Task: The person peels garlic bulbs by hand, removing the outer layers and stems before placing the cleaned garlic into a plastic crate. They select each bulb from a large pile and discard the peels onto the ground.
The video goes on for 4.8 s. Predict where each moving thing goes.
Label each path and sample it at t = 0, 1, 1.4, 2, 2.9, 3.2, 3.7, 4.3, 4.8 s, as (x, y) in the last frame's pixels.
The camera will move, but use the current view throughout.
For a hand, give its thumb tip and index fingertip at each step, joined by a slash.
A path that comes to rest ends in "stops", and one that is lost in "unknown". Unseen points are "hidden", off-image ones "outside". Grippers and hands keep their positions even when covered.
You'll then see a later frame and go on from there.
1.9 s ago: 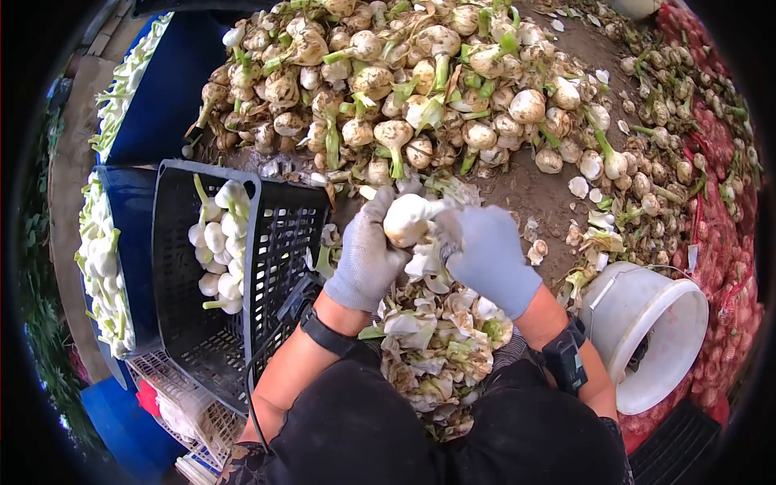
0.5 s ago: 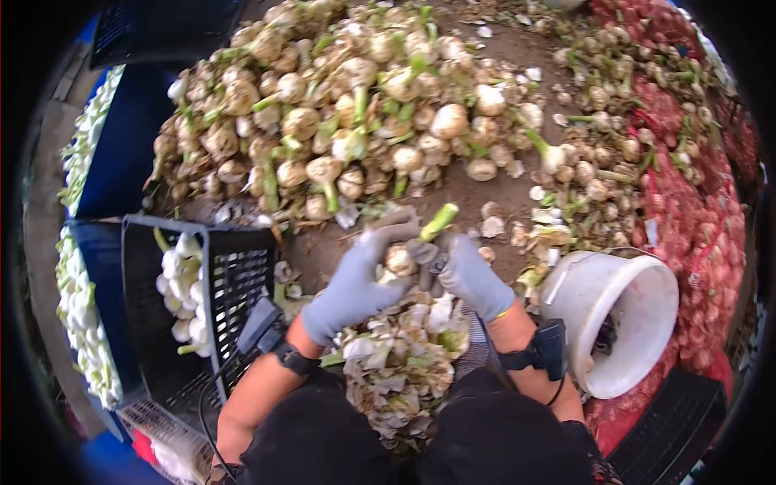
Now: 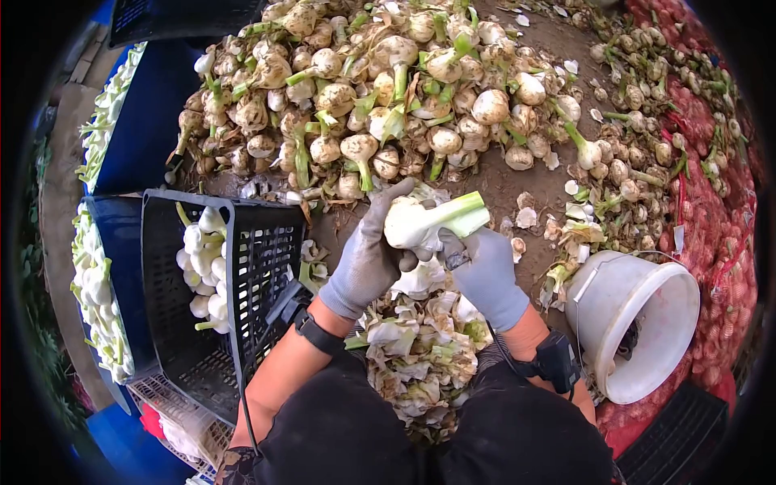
garlic bulb: (409, 223) (141, 245) hidden hidden hidden hidden hidden hidden hidden
garlic bulb: hidden (480, 187) (423, 218) (423, 239) (389, 223) (400, 218) (391, 249) (197, 244) (185, 279)
garlic bulb: (359, 148) (359, 148) (359, 148) (359, 148) (359, 148) (359, 148) (359, 148) (359, 148) (378, 228)
left hand: (382, 199)/(413, 185) (158, 227)/(130, 199) (423, 224)/(406, 189) (431, 258)/(427, 198) (386, 213)/(396, 188) (394, 220)/(388, 192) (385, 218)/(400, 222) (188, 236)/(156, 209) (376, 257)/(367, 208)
right hand: (441, 234)/(442, 225) (480, 259)/(469, 227) (439, 231)/(435, 201) (436, 227)/(432, 241) (422, 237)/(430, 234) (426, 236)/(420, 230) (461, 236)/(460, 238) (362, 233)/(367, 200) (390, 217)/(385, 214)

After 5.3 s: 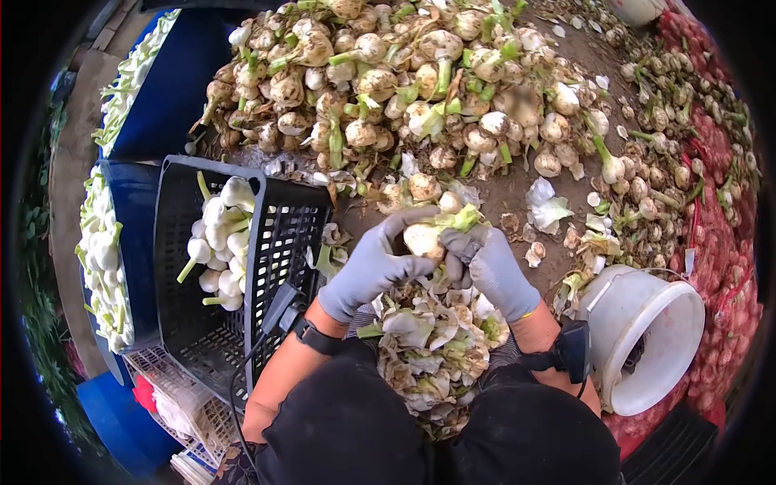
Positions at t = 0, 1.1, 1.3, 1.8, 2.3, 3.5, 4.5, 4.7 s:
garlic bulb: (424, 240) (418, 259) (387, 210) (393, 227) (202, 205) hidden hidden hidden
garlic bulb: (451, 202) (451, 202) (451, 202) (451, 202) (451, 202) (440, 229) (111, 42) (95, 54)
garlic bulb: (423, 187) (423, 187) (423, 187) (423, 187) (423, 187) (423, 187) (423, 187) (407, 173)
left hand: (433, 264)/(434, 216) (407, 219)/(435, 221) (353, 189)/(388, 182) (409, 233)/(412, 207) (200, 217)/(190, 193) (430, 221)/(447, 201) (139, 95)/(169, 55) (262, 122)/(295, 95)
right hand: (447, 236)/(438, 249) (476, 252)/(474, 241) (449, 356)/(436, 351) (423, 240)/(420, 237) (493, 206)/(489, 203) (465, 228)/(460, 221) (437, 276)/(430, 265) (414, 193)/(401, 190)

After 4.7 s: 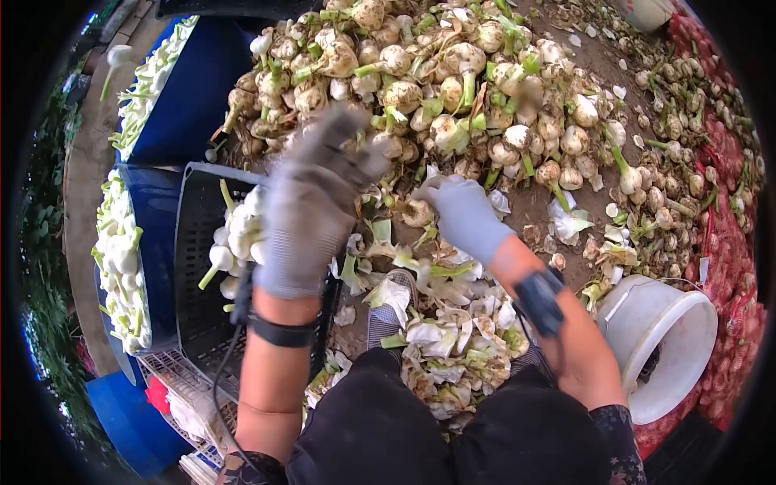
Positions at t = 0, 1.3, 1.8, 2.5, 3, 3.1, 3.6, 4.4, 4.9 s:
garlic bulb: (434, 186) (471, 243) (445, 246) (211, 237) hidden hidden hidden hidden hidden
garlic bulb: (416, 212) (416, 212) (416, 212) (416, 212) (433, 247) (450, 256) (466, 253) (451, 243) (449, 251)
left hand: (299, 135)/(330, 108) (470, 250)/(477, 228) (466, 238)/(467, 229) (218, 239)/(192, 208) (429, 267)/(424, 221) (455, 283)/(456, 230) (483, 285)/(483, 229) (449, 246)/(458, 218) (471, 267)/(470, 242)
right hand: (441, 206)/(428, 203) (495, 246)/(487, 246) (480, 266)/(478, 254) (497, 277)/(503, 256) (447, 238)/(446, 232) (472, 237)/(463, 237) (492, 242)/(486, 257) (486, 244)/(478, 232) (463, 285)/(457, 279)

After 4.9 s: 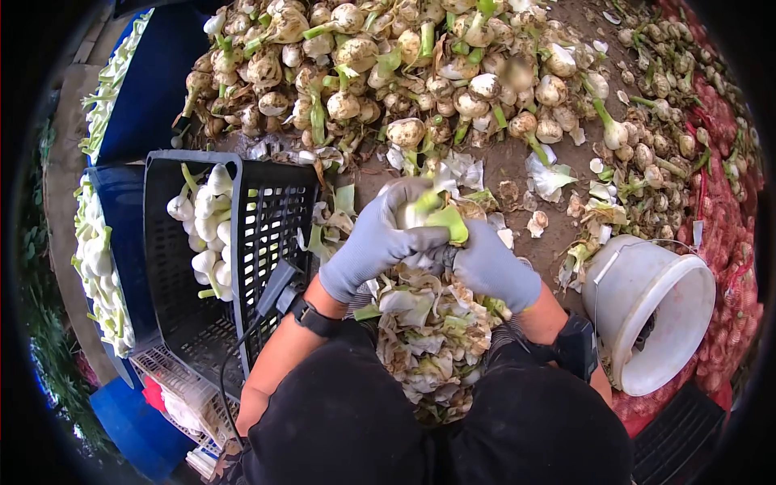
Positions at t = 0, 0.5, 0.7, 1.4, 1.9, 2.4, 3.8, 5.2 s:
garlic bulb: (415, 212) (395, 209) (398, 215) (176, 213) hidden hidden hidden hidden
garlic bulb: (406, 132) (406, 132) (406, 132) (399, 133) (435, 224) (426, 210) (160, 226) (189, 249)
garlic bulb: hidden hidden hidden hidden (446, 142) (446, 142) (440, 133) (429, 195)
left hand: (436, 227)/(434, 199) (368, 183)/(398, 176) (381, 187)/(404, 188) (187, 204)/(169, 172) (433, 239)/(430, 181) (421, 210)/(441, 188) (207, 206)/(156, 165) (431, 193)/(434, 169)
right hand: (430, 248)/(424, 241) (468, 243)/(478, 221) (427, 228)/(435, 189) (409, 148)/(392, 141) (455, 209)/(439, 198) (463, 215)/(467, 216) (448, 151)/(436, 130) (460, 200)/(451, 188)

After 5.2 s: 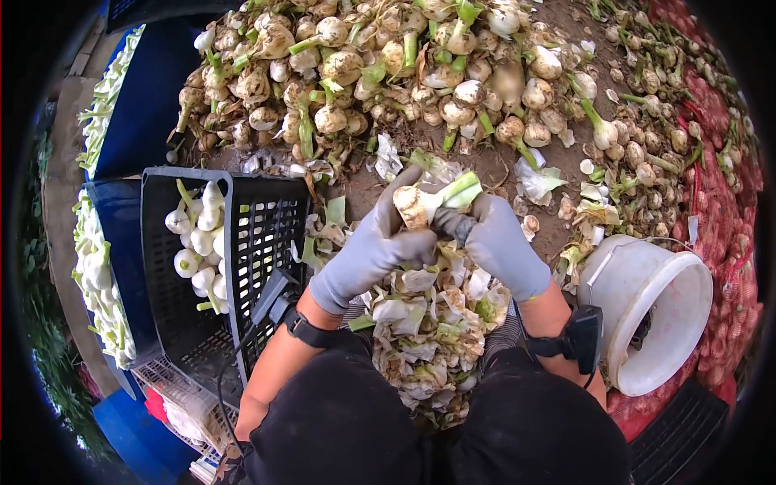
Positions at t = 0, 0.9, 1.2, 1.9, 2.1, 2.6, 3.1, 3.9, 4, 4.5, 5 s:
garlic bulb: (412, 206) (387, 197) (352, 149) hidden hidden hidden hidden hidden hidden hidden hidden
garlic bulb: hidden hidden hidden hidden (371, 219) (391, 208) (400, 225) (234, 215) (284, 213) (114, 254) hidden
garlic bulb: (605, 133) (605, 133) (605, 133) (605, 133) (605, 133) (605, 133) (605, 133) (605, 133) (605, 133) (605, 133) (582, 143)
left hand: (413, 205)/(419, 179) (362, 176)/(390, 167) (312, 129)/(343, 119) (311, 203)/(321, 187) (374, 232)/(357, 191) (372, 208)/(394, 177) (380, 198)/(380, 178) (186, 198)/(239, 167) (226, 182)/(285, 159) (94, 250)/(79, 228) (396, 182)/(395, 154)
right hand: (443, 210)/(435, 199) (450, 333)/(436, 335) (496, 279)/(484, 255) (359, 209)/(358, 209) (397, 204)/(393, 207) (427, 198)/(430, 206) (416, 244)/(405, 234) (417, 278)/(421, 221) (356, 251)/(367, 173) (494, 218)/(490, 179) (587, 137)/(588, 137)

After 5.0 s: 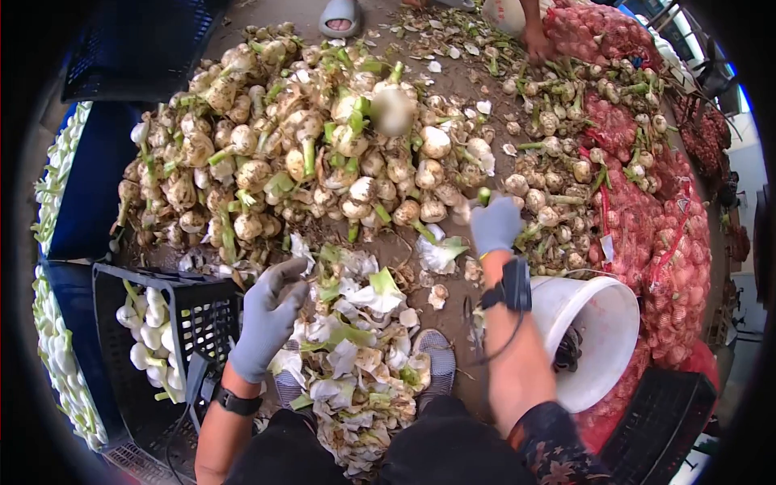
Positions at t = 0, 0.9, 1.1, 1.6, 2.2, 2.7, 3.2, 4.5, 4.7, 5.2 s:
garlic bulb: (475, 210) (324, 308) (328, 317) (307, 308) (299, 319) (185, 313) (160, 310) hidden hidden hidden
garlic bulb: (406, 212) (406, 212) (406, 212) (406, 212) (406, 212) (406, 212) (406, 212) (343, 307) (335, 310) (330, 300)
left hand: (303, 287)/(300, 262) (325, 328)/(319, 275) (347, 353)/(325, 284) (273, 299)/(314, 279) (314, 325)/(300, 291) (164, 298)/(193, 274) (138, 316)/(145, 290) (354, 331)/(344, 281) (348, 332)/(339, 285) (313, 297)/(333, 275)
right hand: (480, 203)/(482, 202) (360, 302)/(345, 301) (353, 314)/(337, 305) (355, 310)/(355, 300) (334, 332)/(319, 316) (384, 375)/(384, 356) (308, 372)/(295, 365) (361, 290)/(352, 301) (352, 301)/(352, 320) (347, 304)/(352, 303)

